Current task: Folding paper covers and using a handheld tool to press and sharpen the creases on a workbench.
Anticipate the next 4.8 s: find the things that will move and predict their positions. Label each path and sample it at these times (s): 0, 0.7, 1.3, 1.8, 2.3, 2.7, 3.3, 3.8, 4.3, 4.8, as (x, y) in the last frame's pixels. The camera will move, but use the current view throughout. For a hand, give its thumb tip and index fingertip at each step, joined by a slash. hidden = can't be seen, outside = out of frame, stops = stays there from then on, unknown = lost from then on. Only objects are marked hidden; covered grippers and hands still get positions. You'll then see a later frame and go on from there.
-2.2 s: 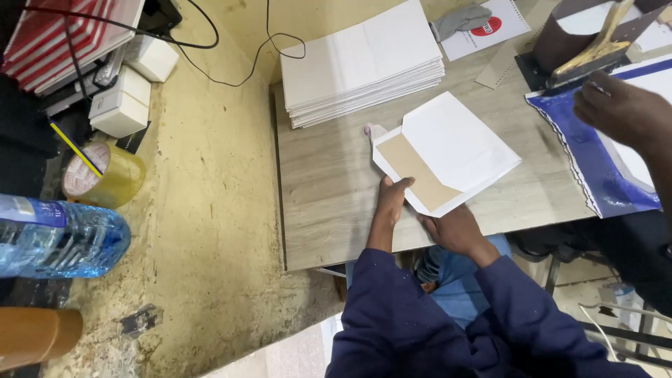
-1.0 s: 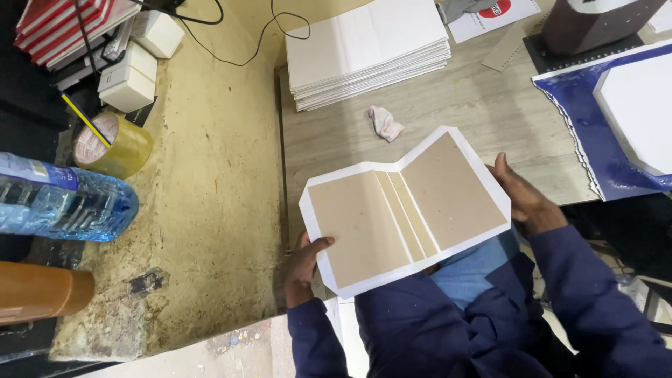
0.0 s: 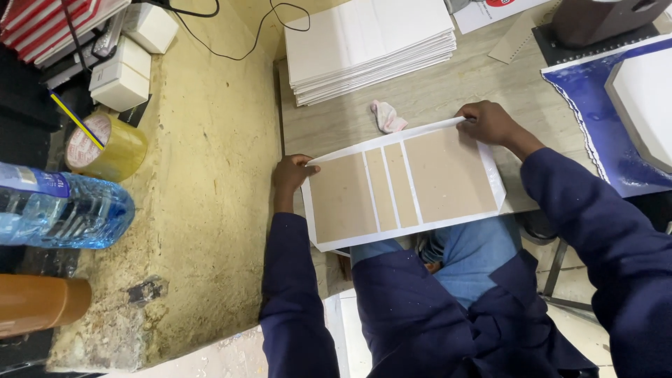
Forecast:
left hand: (317, 169)/(314, 162) (377, 152)/(375, 145) (380, 171)/(381, 167) (385, 166)/(388, 152) (389, 168)/(391, 157) (378, 162)/(381, 149) (376, 166)/(381, 155) (359, 167)/(352, 156) (346, 173)/(350, 165) (346, 173)/(339, 161)
right hand: (458, 126)/(456, 122) (385, 165)/(389, 138) (390, 167)/(396, 158) (394, 162)/(398, 135) (397, 163)/(398, 155) (394, 164)/(408, 135) (397, 165)/(405, 135) (397, 164)/(414, 146) (413, 151)/(443, 129) (412, 137)/(417, 132)

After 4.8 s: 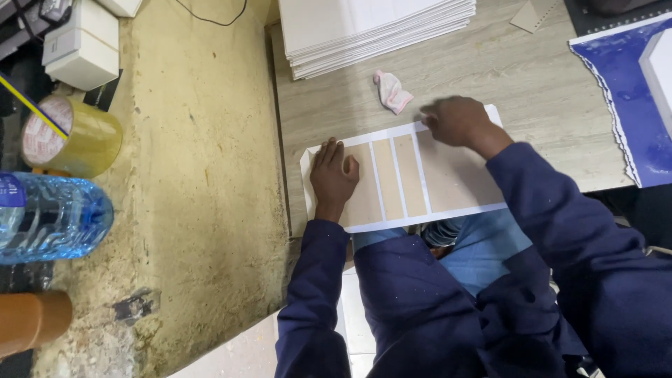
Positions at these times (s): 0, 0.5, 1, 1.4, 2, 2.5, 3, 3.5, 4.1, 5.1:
white paper book cover with brown cardboard panels: (398, 176) (398, 176) (399, 179) (399, 178) (408, 173) (402, 179) (411, 210) (411, 167) (412, 159) (402, 169)
small white and pink sock: (393, 92) (420, 108) (372, 115) (461, 95) (311, 138) (381, 71) stops
left hand: (350, 157)/(342, 145) (341, 158)/(341, 148) (346, 157)/(342, 141) (347, 162)/(344, 147) (351, 175)/(352, 171) (393, 244)/(395, 236) (355, 217)/(347, 211) (406, 235)/(383, 213) (323, 166)/(314, 151) (375, 130)/(375, 127)
right hand: (424, 119)/(429, 113) (424, 133)/(424, 132) (368, 139)/(366, 125) (468, 118)/(464, 114) (326, 153)/(326, 154) (392, 122)/(389, 108) (352, 214)/(317, 181) (385, 126)/(373, 112) (483, 80)/(478, 71) (390, 136)/(396, 119)

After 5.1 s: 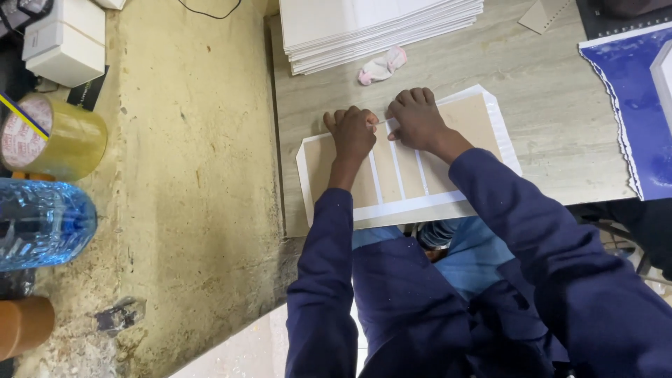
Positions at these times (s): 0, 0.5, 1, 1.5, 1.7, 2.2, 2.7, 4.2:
small white and pink sock: (382, 66) (382, 66) (382, 66) (382, 66) (382, 66) (382, 66) (382, 66) (377, 102)
left hand: (373, 128)/(373, 125) (385, 138)/(384, 119) (383, 141)/(386, 128) (380, 141)/(384, 130) (376, 138)/(384, 128) (370, 140)/(370, 136) (354, 144)/(351, 125) (339, 145)/(340, 139)
right hand: (388, 135)/(394, 117) (395, 136)/(394, 135) (392, 132)/(421, 109) (407, 128)/(437, 94) (408, 127)/(439, 102) (419, 126)/(433, 107) (420, 124)/(449, 105) (375, 129)/(373, 129)

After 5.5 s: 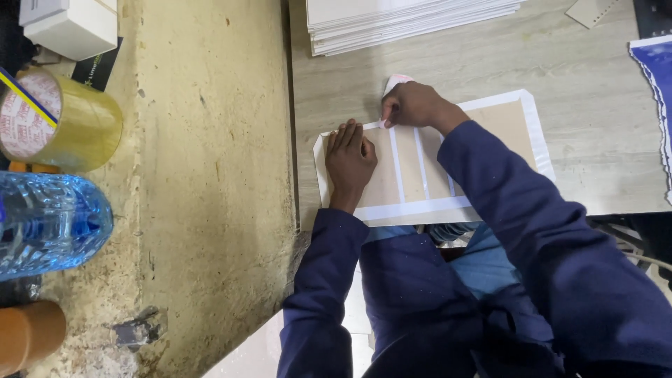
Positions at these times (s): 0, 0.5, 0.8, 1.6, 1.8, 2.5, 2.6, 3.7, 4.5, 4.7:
white paper book cover with brown cardboard panels: (420, 163) (429, 157) (428, 156) (420, 163) (421, 186) (417, 195) (416, 197) (422, 201) stops
small white and pink sock: (395, 86) (349, 87) (336, 97) (520, 38) stops
left hand: (362, 138)/(361, 127) (364, 144)/(366, 142) (362, 147)/(362, 145) (378, 233)/(390, 257) (356, 239)/(347, 236) (332, 151)/(330, 138) (326, 144)/(318, 133) (340, 135)/(336, 126) stops
right hand: (386, 125)/(384, 119) (341, 125)/(339, 119) (332, 133)/(330, 127) (442, 108)/(438, 82) (426, 166)/(423, 133) (452, 89)/(437, 81) (439, 86)/(432, 76) (450, 93)/(446, 98) stops

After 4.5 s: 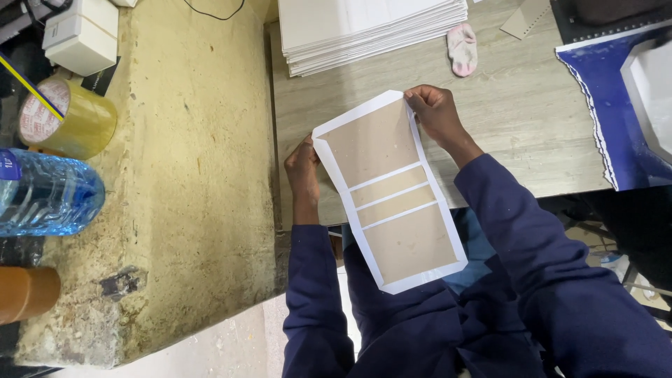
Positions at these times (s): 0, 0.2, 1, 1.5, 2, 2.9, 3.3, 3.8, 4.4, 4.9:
white paper book cover with brown cardboard panels: (392, 195) (393, 195) (399, 195) (393, 198) (399, 196) (401, 193) (395, 194) (400, 193) (400, 192) (381, 167)
small white and pink sock: (462, 49) (462, 49) (462, 49) (462, 49) (462, 49) (456, 53) (342, 99) (428, 74) (442, 70) (442, 70)
left hand: (312, 141)/(314, 133) (314, 139)/(315, 133) (335, 128)/(337, 125) (347, 144)/(345, 134) (353, 144)/(354, 128) (362, 132)/(361, 129) (371, 140)/(368, 144) (360, 143)/(361, 141) (319, 131)/(331, 133) (314, 134)/(331, 133)
right hand: (406, 95)/(402, 101) (409, 95)/(404, 102) (383, 120)/(391, 103) (355, 140)/(360, 134) (364, 136)/(384, 103) (460, 75)/(454, 79) (335, 127)/(337, 120) (423, 100)/(429, 95) (370, 255)/(372, 258) (439, 90)/(433, 85)

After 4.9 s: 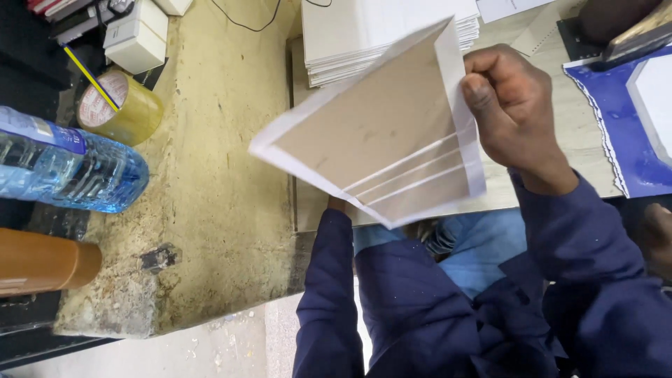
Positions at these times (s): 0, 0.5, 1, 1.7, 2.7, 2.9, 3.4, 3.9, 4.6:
white paper book cover with brown cardboard panels: (404, 163) (428, 200) stops
left hand: (337, 136)/(352, 137) (358, 132)/(363, 126) (359, 132)/(360, 128) (358, 135)/(358, 131) (364, 133)/(361, 157) (366, 135)/(370, 136) (371, 138)/(373, 134) (386, 147)/(381, 136) (389, 149)/(388, 135)
right hand: (470, 78)/(461, 79) (473, 104)/(463, 98) (459, 105)/(458, 104) (459, 103)/(455, 118) (459, 108)/(452, 114) (457, 109)/(447, 112) (383, 152)/(384, 127) (394, 152)/(393, 142) (397, 148)/(424, 128)

